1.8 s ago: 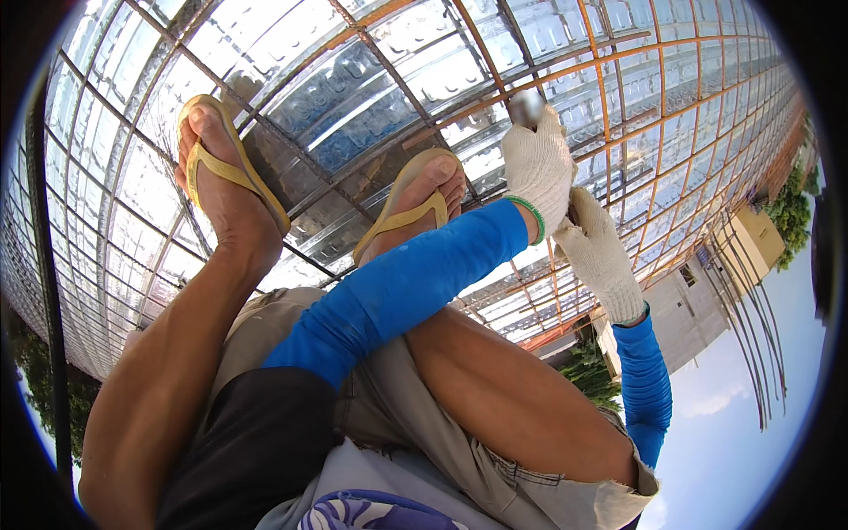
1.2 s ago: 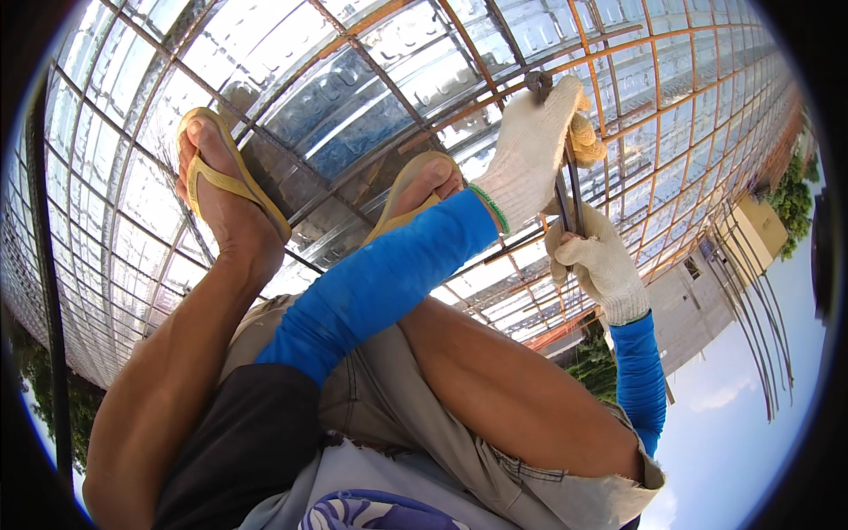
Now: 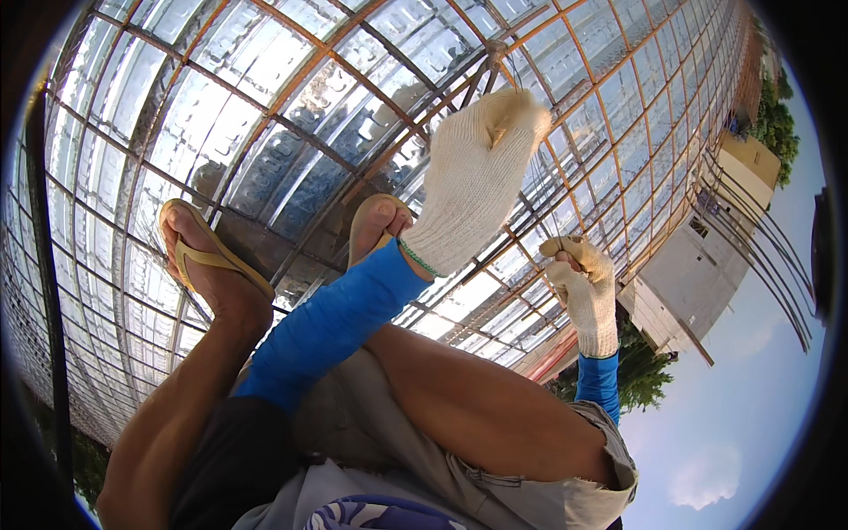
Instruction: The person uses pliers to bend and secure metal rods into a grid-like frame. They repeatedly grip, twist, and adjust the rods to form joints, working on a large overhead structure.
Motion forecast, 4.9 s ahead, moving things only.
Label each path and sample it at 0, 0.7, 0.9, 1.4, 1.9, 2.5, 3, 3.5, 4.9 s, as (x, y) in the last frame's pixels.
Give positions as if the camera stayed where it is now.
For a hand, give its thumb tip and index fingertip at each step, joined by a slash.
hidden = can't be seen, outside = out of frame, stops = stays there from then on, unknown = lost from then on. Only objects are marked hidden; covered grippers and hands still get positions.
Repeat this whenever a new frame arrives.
thin tie wire piece: (533, 209) (498, 172) (493, 162) (485, 168) (498, 180) (488, 188) (550, 152) (502, 165) (443, 104)
left hand: (530, 118)/(519, 96) (490, 100)/(502, 105) (477, 106)/(487, 113) (475, 73)/(493, 85) (480, 65)/(501, 86) (501, 56)/(521, 78) (472, 63)/(497, 77) (484, 65)/(501, 88) (362, 82)/(390, 72)
right hand: (551, 264)/(547, 251) (495, 218)/(493, 200) (503, 205)/(506, 193) (487, 220)/(498, 204) (490, 232)/(498, 210) (490, 239)/(497, 224) (552, 209)/(558, 193) (489, 203)/(495, 199) (481, 147)/(475, 131)

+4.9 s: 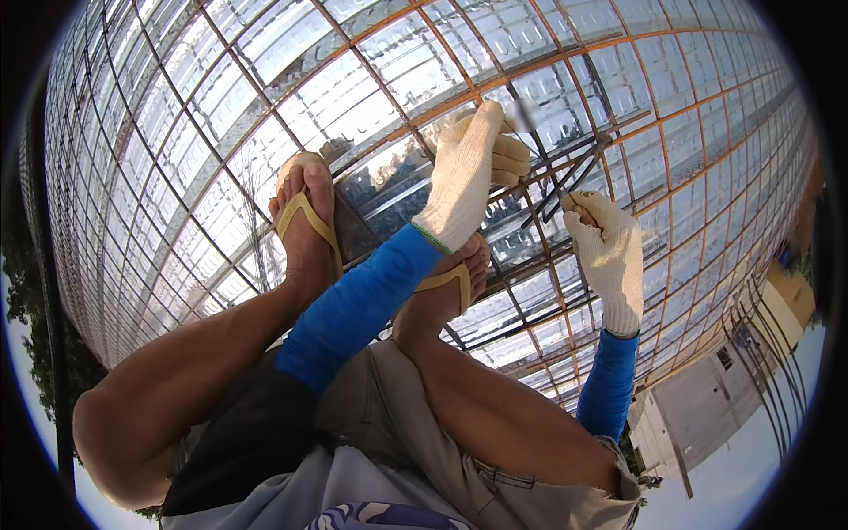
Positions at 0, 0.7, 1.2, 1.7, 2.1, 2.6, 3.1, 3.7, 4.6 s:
thin tie wire piece: (550, 172) (550, 168) (619, 165) (589, 197) (552, 170) (484, 95) (474, 95) stops
left hand: (498, 132)/(515, 132) (504, 105)/(523, 105) (542, 133)/(545, 129) (573, 161)/(585, 167) (518, 136)/(524, 121) (442, 77)/(437, 66) (448, 86)/(444, 80) (448, 91)/(444, 84) (470, 90)/(463, 81)
right hand: (567, 217)/(566, 203) (563, 221)/(567, 195) (651, 205)/(661, 191) (592, 243)/(609, 216) (573, 231)/(568, 220) (522, 128)/(528, 127) (501, 111)/(502, 108) (497, 110)/(501, 109) (478, 112)/(483, 105)

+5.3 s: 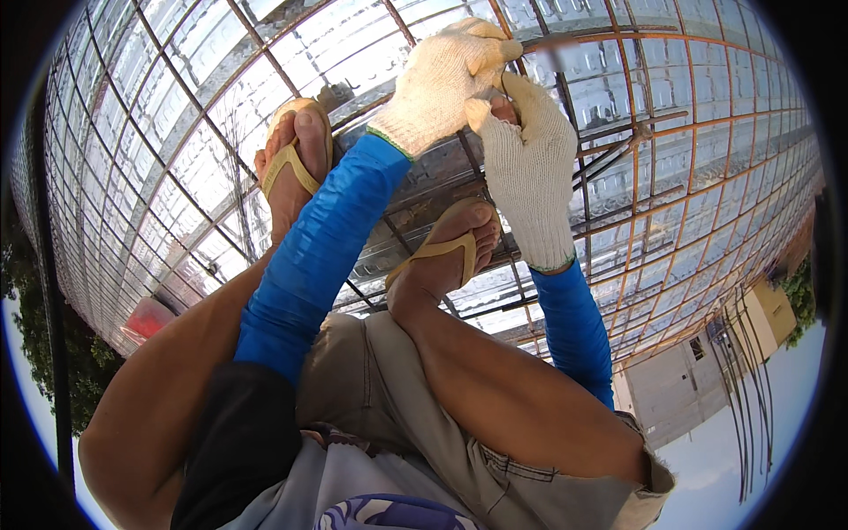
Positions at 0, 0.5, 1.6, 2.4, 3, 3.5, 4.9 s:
thin tie wire piece: (506, 66) (527, 32) (547, 55) (498, 34) (537, 39) (581, 65) (574, 56)
thin tie wire piece: hidden hidden hidden hidden (242, 196) (175, 128) hidden
left hand: (499, 77)/(517, 53) (520, 51)/(516, 27) (540, 22)/(527, 3) (440, 43)/(417, 9) (319, 130)/(308, 125) (181, 201)/(184, 188) outside
right hand: (487, 104)/(499, 81) (540, 86)/(548, 54) (503, 65)/(522, 69) (499, 42)/(507, 67) (518, 40)/(518, 66) (490, 42)/(491, 63) (478, 30)/(481, 48)

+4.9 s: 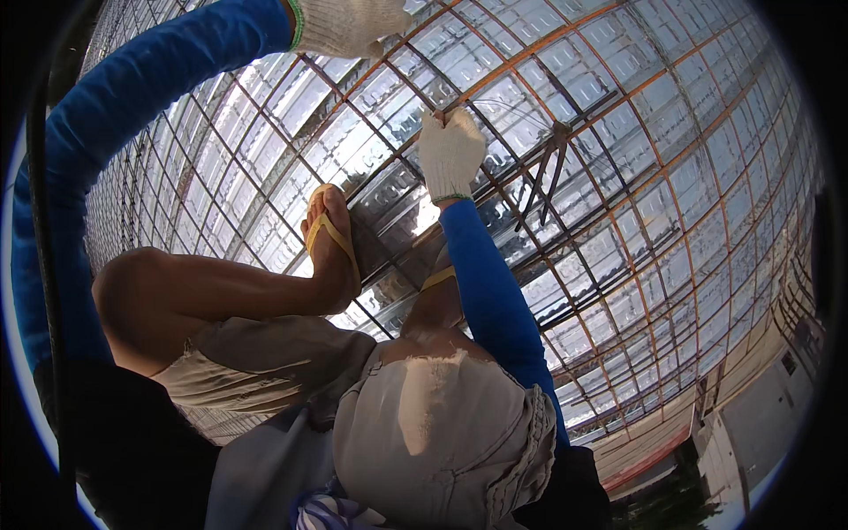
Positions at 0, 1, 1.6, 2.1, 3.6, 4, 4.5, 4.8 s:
long-handled steel pliers: (546, 164) (546, 164) (570, 165) (595, 129) (417, 103) (411, 103) (403, 92) (420, 97)
thin tie wire piece: (480, 103) (491, 116) (491, 116) (491, 116) (497, 113) (488, 113) (477, 108) (486, 116)
left hand: (359, 68)/(377, 36) (387, 153)/(397, 141) (394, 139)/(392, 132) (389, 138)/(393, 130) (504, 147)/(532, 179) (502, 145)/(534, 170) (501, 123)/(535, 157) (513, 122)/(539, 162)
right hand: (433, 113)/(443, 126) (553, 222)/(596, 215) (572, 220)/(582, 234) (631, 196)/(637, 198) (507, 181)/(512, 164) (500, 176)/(502, 161) (512, 161)/(507, 135) (515, 163)/(543, 160)

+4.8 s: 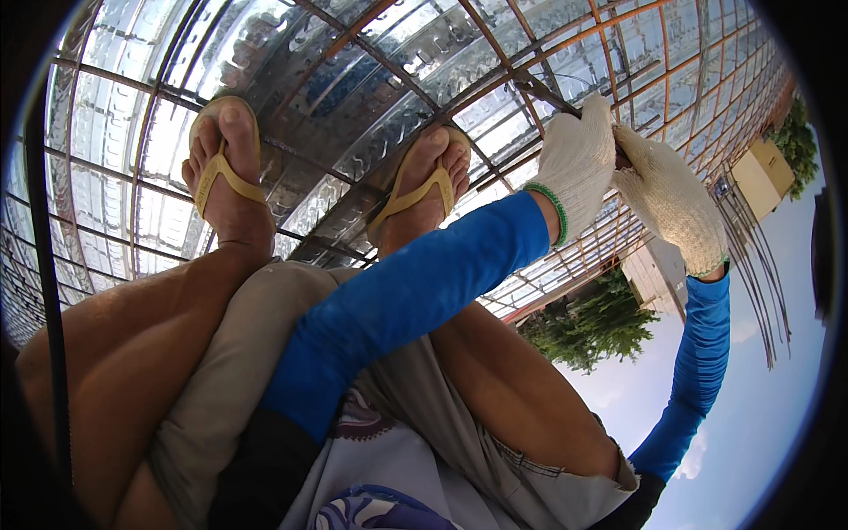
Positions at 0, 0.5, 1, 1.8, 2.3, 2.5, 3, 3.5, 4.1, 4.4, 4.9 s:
long-handled steel pliers: (563, 107) (568, 125) (576, 125) (559, 117) (571, 138) (571, 141) (556, 134) (545, 120) (540, 110) (562, 134) (560, 142)
left hand: (593, 100)/(600, 139) (540, 112)/(533, 133) (558, 76)/(562, 109) (571, 104)/(571, 137) (581, 98)/(583, 123) (576, 96)/(574, 114) (576, 102)/(580, 127) (560, 88)/(568, 119) (552, 75)/(566, 106) (564, 82)/(570, 103) (562, 81)/(573, 111)
right hand: (600, 160)/(612, 146) (578, 193)/(596, 200) (600, 177)/(614, 155) (588, 165)/(598, 157) (623, 176)/(609, 166) (603, 227)/(616, 176) (564, 193)/(569, 164) (563, 184)/(568, 186) (565, 183)/(577, 173) (575, 197)/(579, 199) (557, 190)/(557, 167)

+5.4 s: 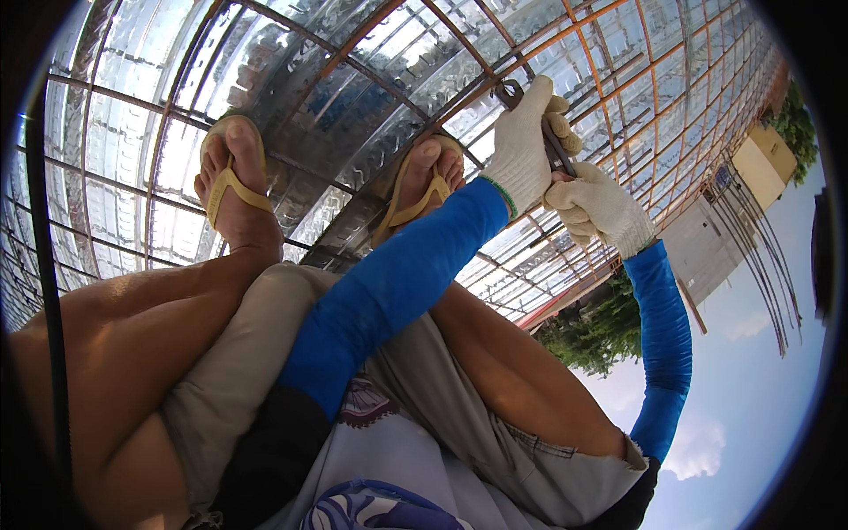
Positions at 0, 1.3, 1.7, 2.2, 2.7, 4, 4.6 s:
long-handled steel pliers: (549, 136) (533, 124) (543, 129) (547, 135) (540, 137) (589, 134) (601, 82)
left hand: (545, 84)/(558, 108) (539, 88)/(550, 109) (549, 78)/(557, 106) (539, 80)/(549, 109) (539, 77)/(549, 105) (593, 92)/(593, 91) (554, 80)/(551, 65)
right hand: (549, 189)/(556, 205) (550, 179)/(552, 163) (549, 177)/(566, 165) (552, 186)/(550, 182) (541, 187)/(544, 192) (579, 169)/(584, 178) (599, 120)/(591, 119)

